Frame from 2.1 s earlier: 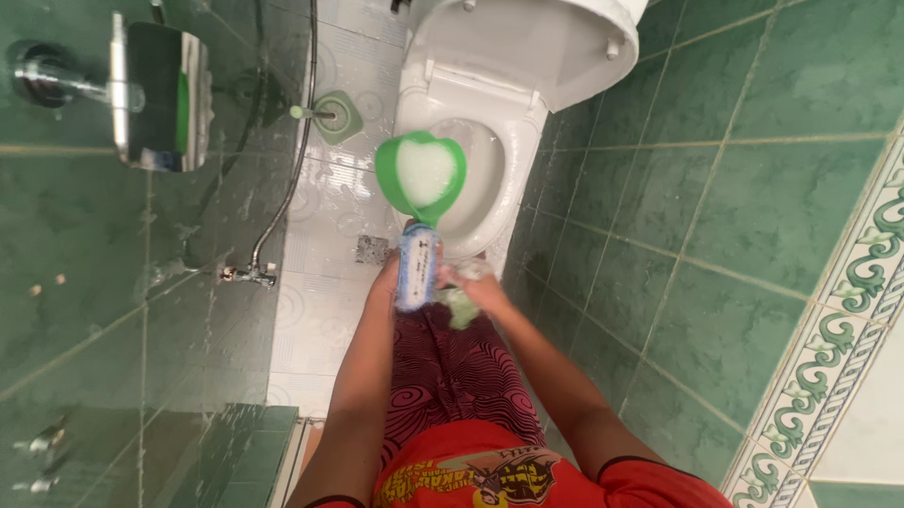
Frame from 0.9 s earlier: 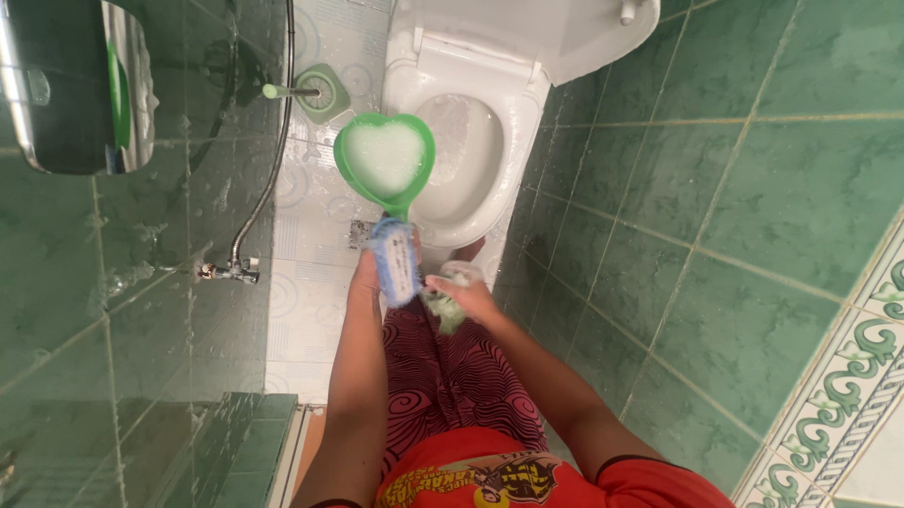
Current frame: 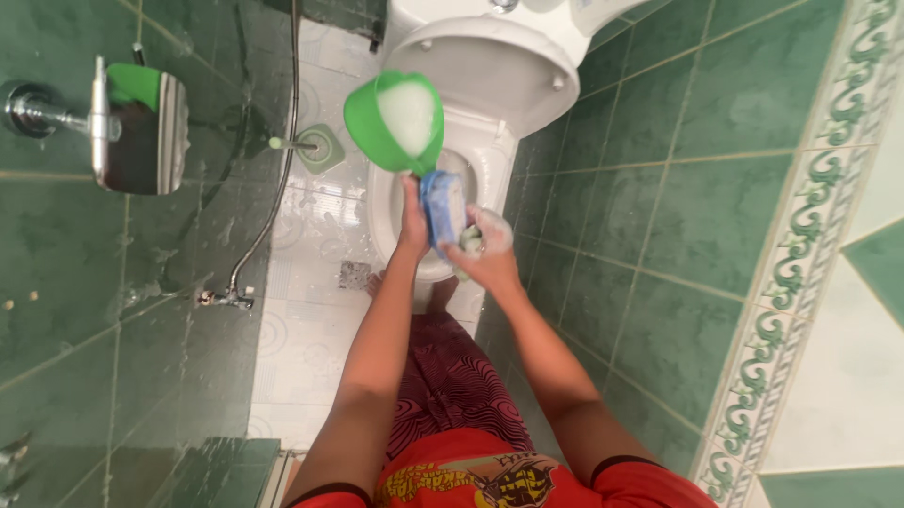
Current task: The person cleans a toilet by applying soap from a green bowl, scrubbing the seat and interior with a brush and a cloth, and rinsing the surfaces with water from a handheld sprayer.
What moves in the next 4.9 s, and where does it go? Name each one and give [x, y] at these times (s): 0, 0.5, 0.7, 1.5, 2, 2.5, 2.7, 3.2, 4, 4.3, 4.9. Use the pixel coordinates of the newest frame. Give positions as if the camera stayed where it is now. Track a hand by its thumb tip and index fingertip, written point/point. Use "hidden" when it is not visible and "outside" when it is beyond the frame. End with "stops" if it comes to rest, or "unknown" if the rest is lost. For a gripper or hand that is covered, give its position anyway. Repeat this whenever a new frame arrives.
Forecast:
green heart-shaped water dipper: [395, 123] [381, 168] [384, 188] [339, 230] [311, 222] [337, 269] [375, 272] [327, 286] [333, 313] [328, 325] [273, 254]
blue scrub brush: [444, 210] [424, 243] [431, 248] [356, 302] [358, 289] [370, 332] [417, 333] [373, 331] [375, 331] [414, 292] [347, 265]
light green cloth: [472, 243] [469, 289] [464, 304] [479, 304] [486, 341] [470, 379] [474, 383] [444, 396] [399, 381] [412, 343] [362, 308]
left hand: [401, 181]/[430, 167] [394, 212]/[422, 209] [406, 225]/[418, 220] [351, 272]/[367, 283] [339, 263]/[329, 259] [357, 302]/[361, 298] [410, 307]/[389, 304] [347, 309]/[372, 305] [333, 327]/[361, 336] [348, 348]/[345, 344] [292, 293]/[273, 283]
right hand: [444, 246]/[455, 214] [469, 251]/[462, 251] [474, 282]/[464, 281] [481, 283]/[476, 280] [484, 326]/[492, 316] [469, 365]/[476, 352] [472, 372]/[481, 357] [426, 371]/[432, 363] [386, 345]/[391, 339] [421, 305]/[405, 317] [359, 280]/[368, 273]

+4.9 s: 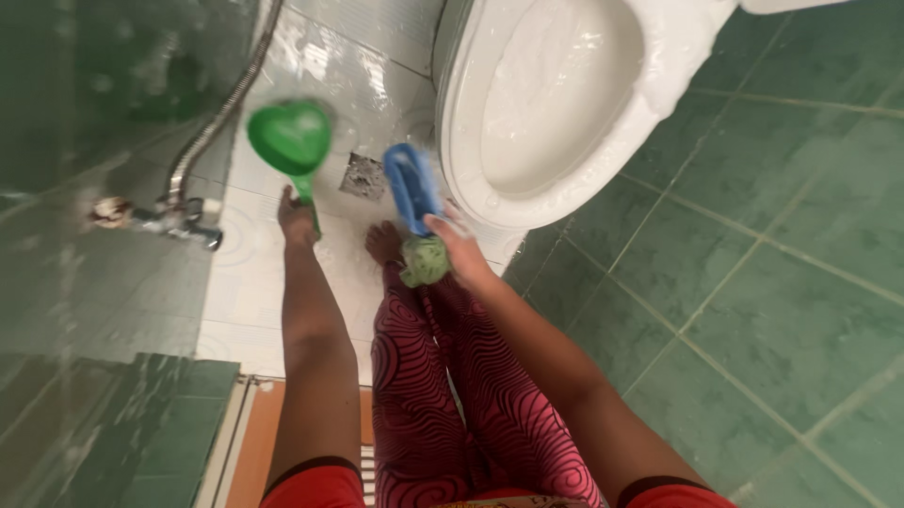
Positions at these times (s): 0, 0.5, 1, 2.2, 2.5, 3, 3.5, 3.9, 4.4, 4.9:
green heart-shaped water dipper: [291, 137] [301, 165] [320, 164] stops
blue scrub brush: [411, 188] [399, 204] [381, 251] [445, 257] [480, 235] outside outside [509, 16] outside outside
light green cloth: [424, 261] [417, 267] [447, 304] [403, 267] [426, 244] [413, 251] [420, 274] [414, 270] [441, 231] [473, 237]
left hand: [312, 201]/[287, 180] [295, 199]/[293, 187] [375, 244]/[398, 238] [448, 259]/[432, 253] [478, 253]/[452, 236] [443, 250]/[396, 229] [428, 261]/[417, 251] [430, 258]/[418, 240] [456, 223]/[428, 199] [480, 232]/[451, 188]
right hand: [431, 221]/[438, 204] [415, 228]/[422, 213] [444, 320]/[441, 261] [469, 303]/[477, 268] [478, 262]/[493, 237] [539, 28]/outside [511, 44]/outside [507, 61]/[510, 16] [558, 28]/outside [574, 21]/outside

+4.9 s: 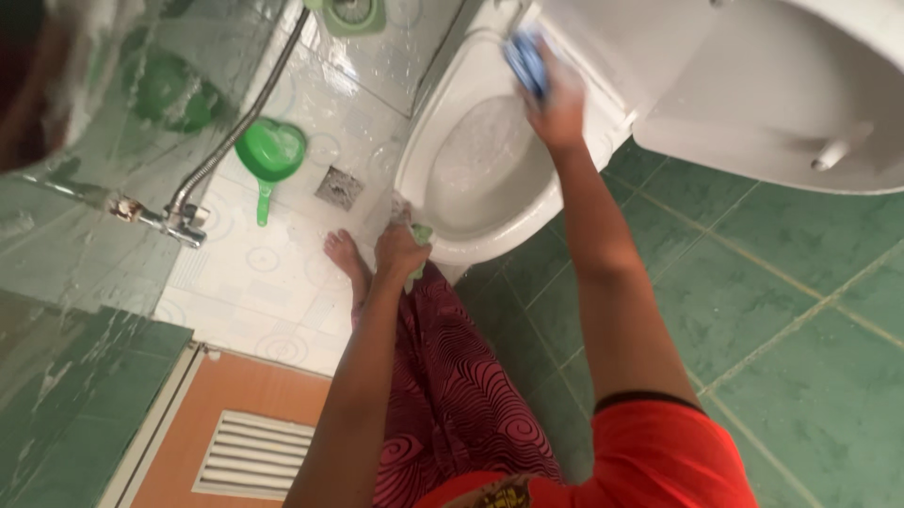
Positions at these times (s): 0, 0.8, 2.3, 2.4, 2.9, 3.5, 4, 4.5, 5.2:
blue scrub brush: [525, 65] [571, 65] [486, 239] [446, 244] [397, 246] [411, 173] [479, 79] [531, 103] [807, 129]
light green cloth: [418, 248] [421, 237] [423, 236] [424, 238] [361, 303] [320, 313] [354, 321] [389, 276] outside
left hand: [425, 246]/[403, 202] [422, 245]/[408, 202] [422, 251]/[408, 199] [425, 248]/[414, 198] [370, 290]/[363, 283] [321, 286]/[317, 297] [352, 294]/[359, 280] [388, 251]/[406, 228] outside
right hand: [524, 86]/[541, 40] [556, 87]/[590, 44] [475, 235]/[489, 211] [440, 258]/[448, 231] [400, 262]/[397, 240] [420, 199]/[410, 181] [458, 119]/[485, 91] [531, 129]/[540, 93] [727, 127]/[843, 160]

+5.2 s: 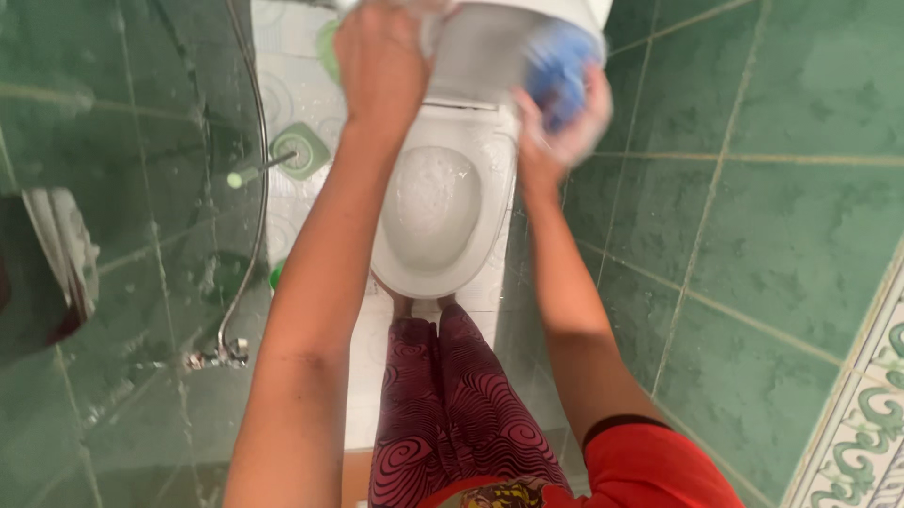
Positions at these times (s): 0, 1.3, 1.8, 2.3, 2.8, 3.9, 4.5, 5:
blue scrub brush: [558, 73] [511, 83] [378, 80] [422, 96] [384, 110] [431, 94] [517, 142] [506, 184]
light green cloth: [329, 49] [354, 121] [349, 140] [352, 233] [350, 254] [353, 250] [404, 296] [400, 293]
left hand: [436, 33]/[438, 14] [337, 60]/[326, 36] [332, 77]/[324, 54] [347, 189]/[349, 164] [382, 223]/[357, 183] [380, 229]/[388, 193] [384, 269]/[376, 258] [382, 262]/[377, 254]
right hand: [518, 98]/[587, 80] [511, 103]/[491, 73] [401, 99]/[362, 74] [421, 117]/[407, 83] [381, 119]/[367, 94] [439, 117]/[442, 75] [517, 158]/[526, 126] [509, 194]/[506, 170]

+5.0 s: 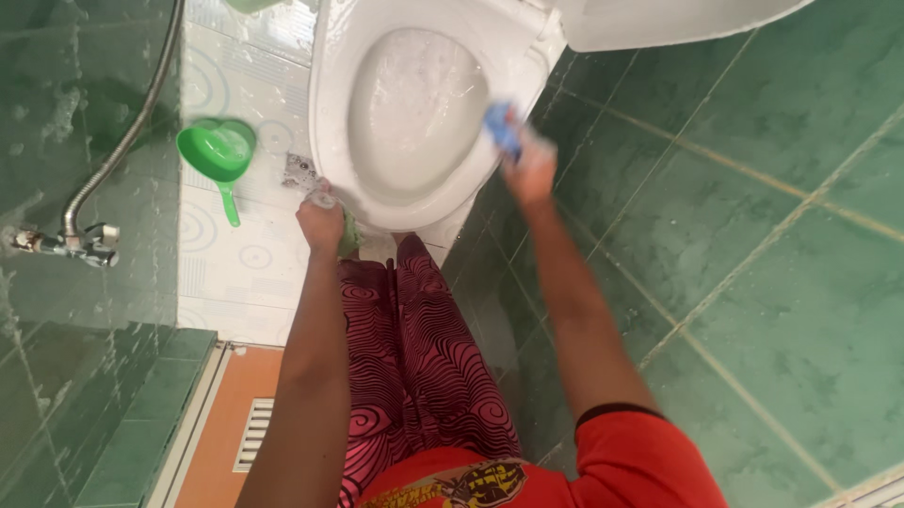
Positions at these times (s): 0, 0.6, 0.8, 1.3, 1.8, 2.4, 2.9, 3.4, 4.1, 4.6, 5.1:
blue scrub brush: [503, 130] [348, 29] [336, 181] [342, 73] [494, 99] [490, 284] [559, 264] [551, 185] outside outside outside
light green cloth: [347, 233] [353, 256] [371, 255] [375, 258] [373, 259] [348, 304] outside outside outside outside outside
white toilet seat: [418, 111] [418, 111] [418, 111] [418, 111] [418, 111] [433, 151] outside outside outside outside outside
left hand: [329, 192]/[324, 179] [340, 219]/[322, 192] [331, 222]/[312, 198] [361, 222]/[350, 210] [354, 222]/[348, 218] [354, 260]/[350, 250] outside outside outside outside outside
right hand: [503, 144]/[508, 113] [363, 70]/[364, 46] [342, 171]/[317, 171] [358, 89]/[342, 54] [500, 112]/[502, 69] [472, 303]/[503, 259] [534, 274]/[589, 243] [525, 203]/[586, 167] outside outside outside

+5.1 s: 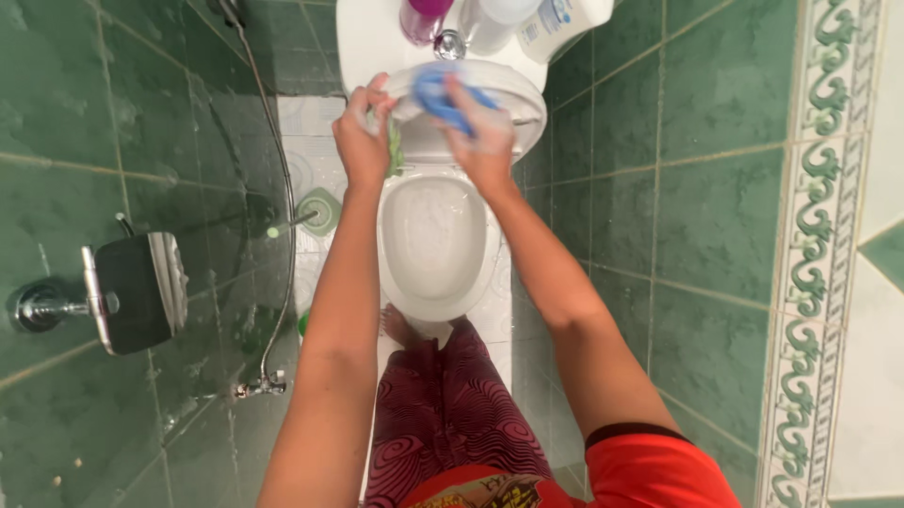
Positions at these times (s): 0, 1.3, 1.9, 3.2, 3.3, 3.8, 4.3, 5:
blue scrub brush: [452, 99] [519, 182] [456, 200] [385, 175] [395, 143] [395, 158] [453, 136] [402, 261]
light green cloth: [394, 147] [405, 171] [388, 195] [402, 294] [402, 288] [404, 300] [407, 297] [400, 323]
white toilet seat: [455, 117] [463, 146] [461, 161] [467, 129] stops
left hand: [382, 104]/[383, 101] [381, 137]/[375, 143] [361, 161]/[361, 165] [389, 268]/[388, 268] [389, 258]/[387, 254] [389, 273]/[389, 269] [390, 267]/[391, 266] [386, 292]/[382, 289]
right hand: [449, 124]/[465, 81] [498, 181]/[527, 174] [486, 179]/[472, 192] [391, 194]/[382, 168] [401, 162]/[389, 137] [406, 165]/[372, 150] [464, 156]/[450, 128] [417, 256]/[396, 267]

